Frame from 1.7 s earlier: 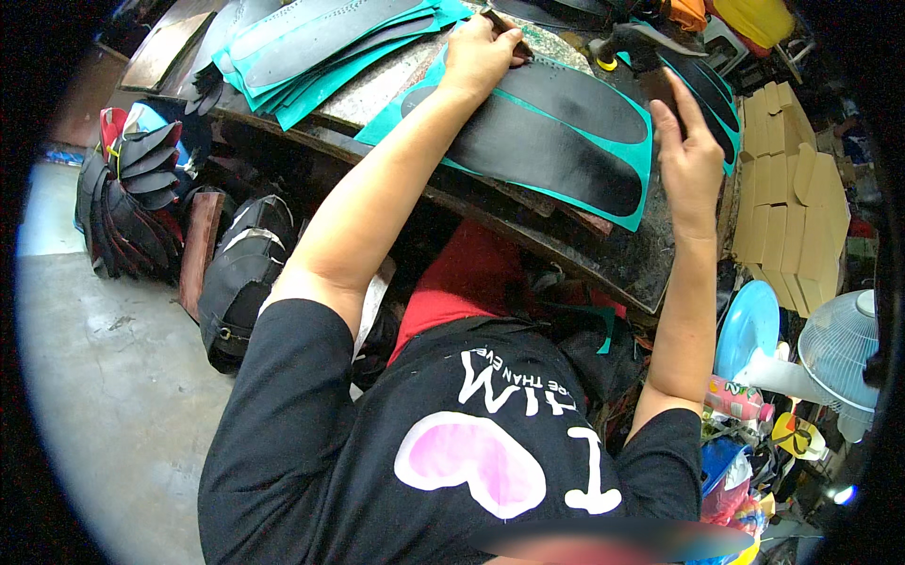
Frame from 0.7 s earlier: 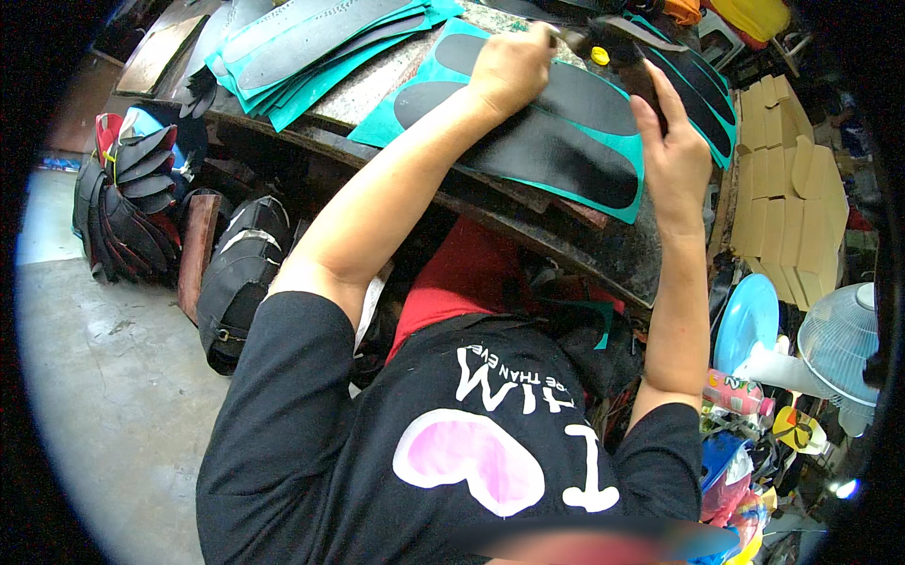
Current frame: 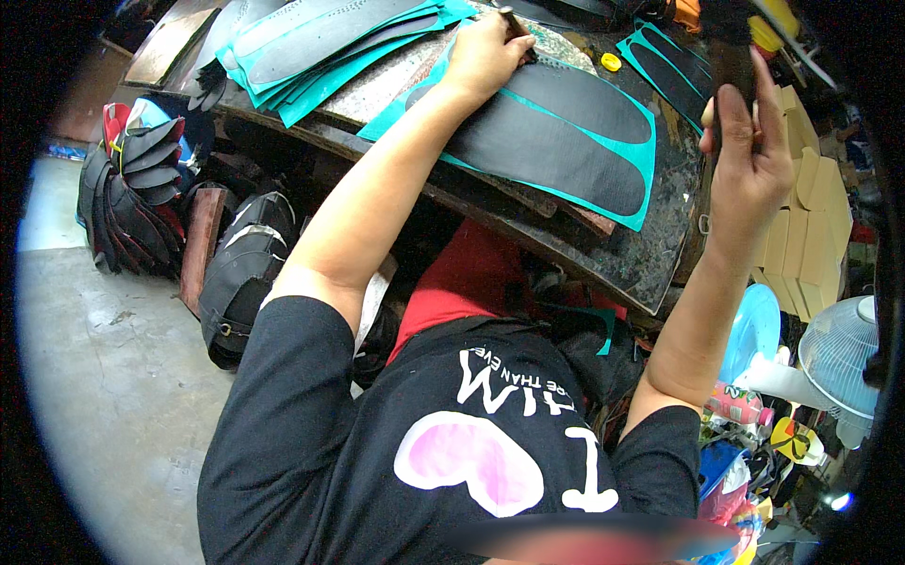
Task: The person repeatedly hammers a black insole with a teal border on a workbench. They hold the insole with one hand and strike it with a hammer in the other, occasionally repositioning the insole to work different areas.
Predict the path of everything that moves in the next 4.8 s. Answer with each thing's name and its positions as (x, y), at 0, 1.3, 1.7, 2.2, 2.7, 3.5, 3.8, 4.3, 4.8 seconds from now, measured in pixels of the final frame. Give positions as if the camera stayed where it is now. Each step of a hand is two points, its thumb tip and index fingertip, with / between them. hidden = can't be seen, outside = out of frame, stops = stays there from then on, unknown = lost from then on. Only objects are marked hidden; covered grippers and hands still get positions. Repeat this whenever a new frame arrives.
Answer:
hammer with dark wooden handle: (731, 73) (683, 100) (642, 99) (683, 192) hidden hidden (698, 210) stops
slim metal hole punch: (518, 35) (520, 35) (536, 35) (454, 52) (353, 91) (404, 18) (443, 39) (455, 28) (613, 43)
teal sheet with two black insoles: (534, 120) (537, 118) (536, 116) (538, 112) (547, 107) (534, 111) (537, 109) (537, 112) (530, 106)
left hand: (534, 38)/(525, 36) (535, 37)/(524, 35) (543, 39)/(533, 33) outside (354, 86)/(356, 84) (408, 13)/(412, 11) (450, 31)/(449, 31) (462, 21)/(458, 22) (621, 52)/(617, 43)
right hand: (710, 96)/(730, 57) (679, 116)/(696, 85) (645, 115)/(657, 90) (679, 189)/(687, 175) (654, 117)/(677, 102) (617, 116)/(659, 72) (506, 91)/(520, 53) (609, 133)/(635, 102) (587, 128)/(619, 96)

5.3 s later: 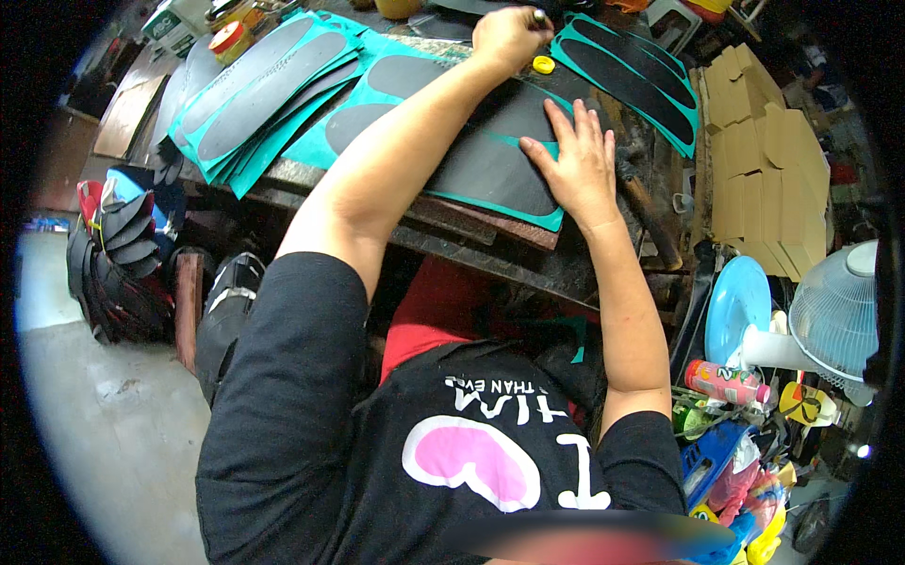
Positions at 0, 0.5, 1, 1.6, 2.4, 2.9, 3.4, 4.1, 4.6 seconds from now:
hammer with dark wooden handle: (643, 205) (643, 205) (643, 205) (643, 205) (643, 205) (655, 187) (543, 66) (511, 104) (575, 99)
slim metal hole punch: (542, 28) (340, 110) (320, 159) (337, 133) (362, 99) (396, 83) (424, 70) (448, 72) (435, 74)
teal sheet with two black insoles: (464, 133) (459, 131) (463, 153) (442, 82) (435, 98) (435, 99) (437, 96) stops
left hand: (551, 34)/(545, 27) (347, 103)/(346, 99) (333, 145)/(329, 138) (309, 36)/(304, 30) (369, 94)/(368, 89) (408, 77)/(405, 75) (434, 75)/(423, 67) (449, 81)/(438, 76) (449, 77)/(441, 70)
right hand: (522, 142)/(553, 100) (560, 174)/(581, 138) (575, 183)/(579, 152) (534, 115)/(530, 97) (527, 139)/(536, 112) (655, 195)/(667, 183) (577, 81)/(596, 20) (554, 100)/(567, 42) (586, 103)/(608, 45)

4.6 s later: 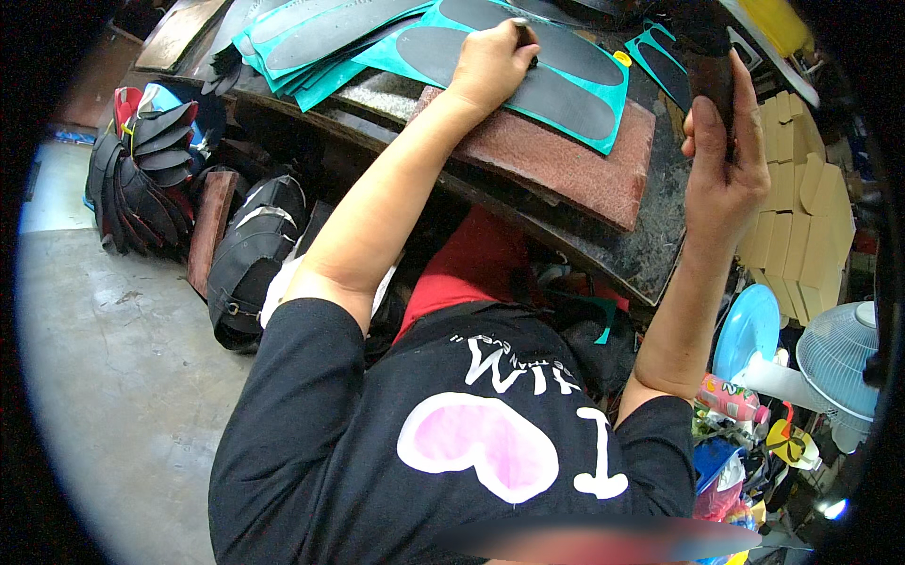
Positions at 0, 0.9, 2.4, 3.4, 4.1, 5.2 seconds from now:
hammer with dark wooden handle: (711, 82) (698, 104) (640, 139) (642, 142) (620, 73) (617, 81)
slim metal hole punch: (526, 41) (532, 47) (508, 36) (527, 43) (479, 33) (488, 30)
left hand: (538, 47)/(532, 39) (542, 45)/(537, 43) (520, 41)/(515, 36) (539, 48)/(532, 44) (492, 32)/(487, 30) (503, 30)/(497, 27)
right hand: (678, 98)/(705, 57) (689, 124)/(707, 92) (641, 163)/(653, 132) (638, 161)/(653, 129) (640, 98)/(649, 63) (622, 95)/(633, 62)

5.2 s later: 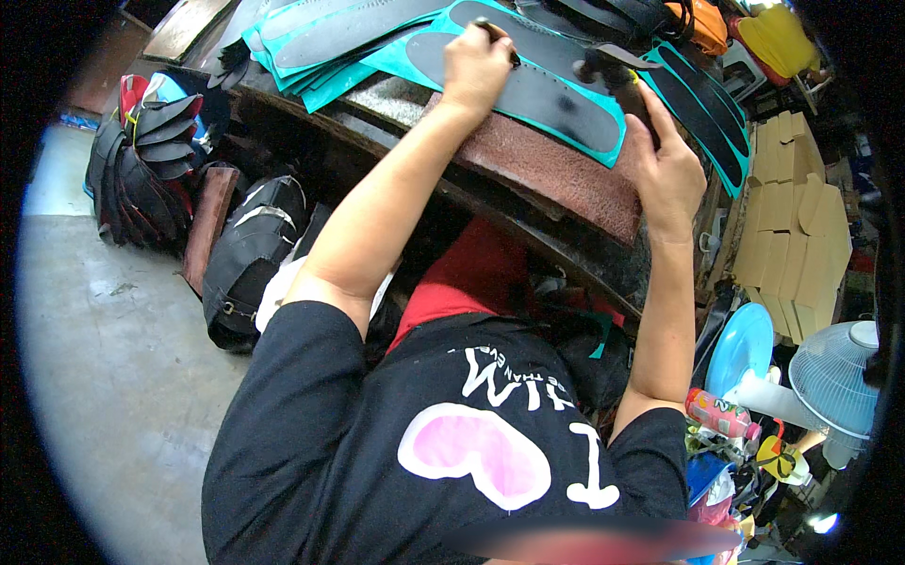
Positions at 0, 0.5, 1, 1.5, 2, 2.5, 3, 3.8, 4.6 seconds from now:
hammer with dark wooden handle: (633, 105) (628, 95) (630, 97) (660, 96) (743, 116) (666, 136) (619, 87) (668, 112) (636, 105)
slim metal hole punch: (499, 41) (537, 52) (555, 65) (567, 65) (559, 60) (491, 41) (539, 51) (514, 45) (561, 65)
left hand: (514, 41)/(508, 38) (537, 54)/(530, 45) (551, 67)/(545, 55) (561, 72)/(551, 64) (567, 72)/(561, 60) (503, 34)/(499, 34) (534, 55)/(526, 45) (527, 42)/(523, 41) (558, 67)/(549, 56)
right hand: (629, 113)/(643, 81) (631, 107)/(646, 72) (641, 117)/(658, 84) (656, 116)/(675, 81) (705, 128)/(737, 92) (662, 146)/(675, 121) (627, 110)/(641, 76) (663, 128)/(680, 95) (652, 119)/(674, 84)

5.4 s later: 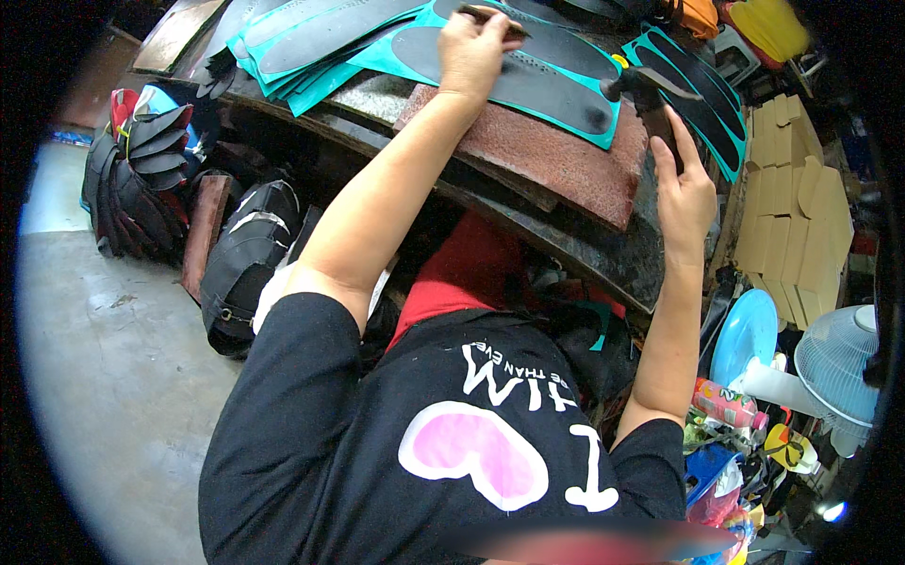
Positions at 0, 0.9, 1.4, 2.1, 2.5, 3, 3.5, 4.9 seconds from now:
hammer with dark wooden handle: (658, 127) (632, 86) (622, 81) (642, 104) (663, 86) (640, 90) (638, 96) (675, 136)
slim metal hole punch: (493, 23) (500, 35) (542, 46) (505, 30) (497, 37) (496, 31) (511, 34) (365, 57)
left hand: (507, 17)/(508, 19) (515, 36)/(508, 32) (535, 48)/(531, 37) (521, 27)/(514, 25) (508, 37)/(501, 34) (509, 29)/(505, 30) (528, 35)/(519, 29) (368, 48)/(365, 48)
right hand: (654, 138)/(668, 112) (629, 97)/(641, 63) (625, 90)/(640, 55) (639, 120)/(655, 88) (664, 108)/(678, 76) (641, 107)/(655, 73) (634, 108)/(648, 76) (663, 134)/(670, 131)

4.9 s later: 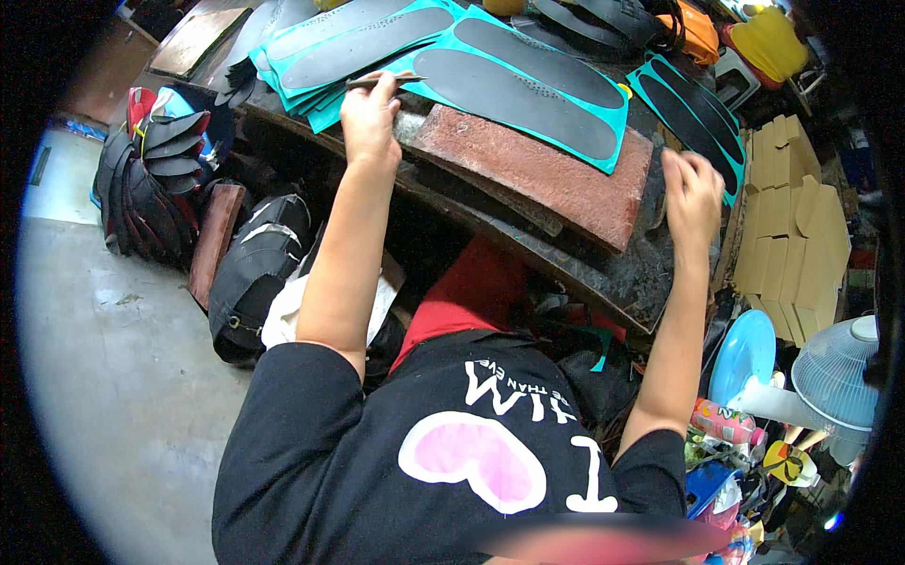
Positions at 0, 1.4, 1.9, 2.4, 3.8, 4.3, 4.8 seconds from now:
hammer with dark wooden handle: (674, 162) (688, 230) stops
slim metal hole punch: (383, 79) (352, 23) (483, 59) (364, 49) (492, 57) (592, 49) (627, 77)
teal sheet with two black insoles: (520, 82) (330, 29) (336, 36) stops
teal sheet with two black insoles: (696, 119) (703, 121) (689, 110) (746, 99) (541, 156) (546, 165) (546, 165)
left hand: (387, 71)/(384, 70) (364, 14)/(362, 15) (493, 56)/(490, 53) (366, 38)/(367, 38) (505, 54)/(502, 54) (597, 59)/(596, 53) (628, 84)/(625, 76)
right hand: (663, 161)/(671, 158) (651, 91)/(655, 69) (707, 163)/(704, 142) (752, 156)/(750, 126) (576, 156)/(587, 116) (675, 234)/(690, 214) (677, 239)/(688, 213)

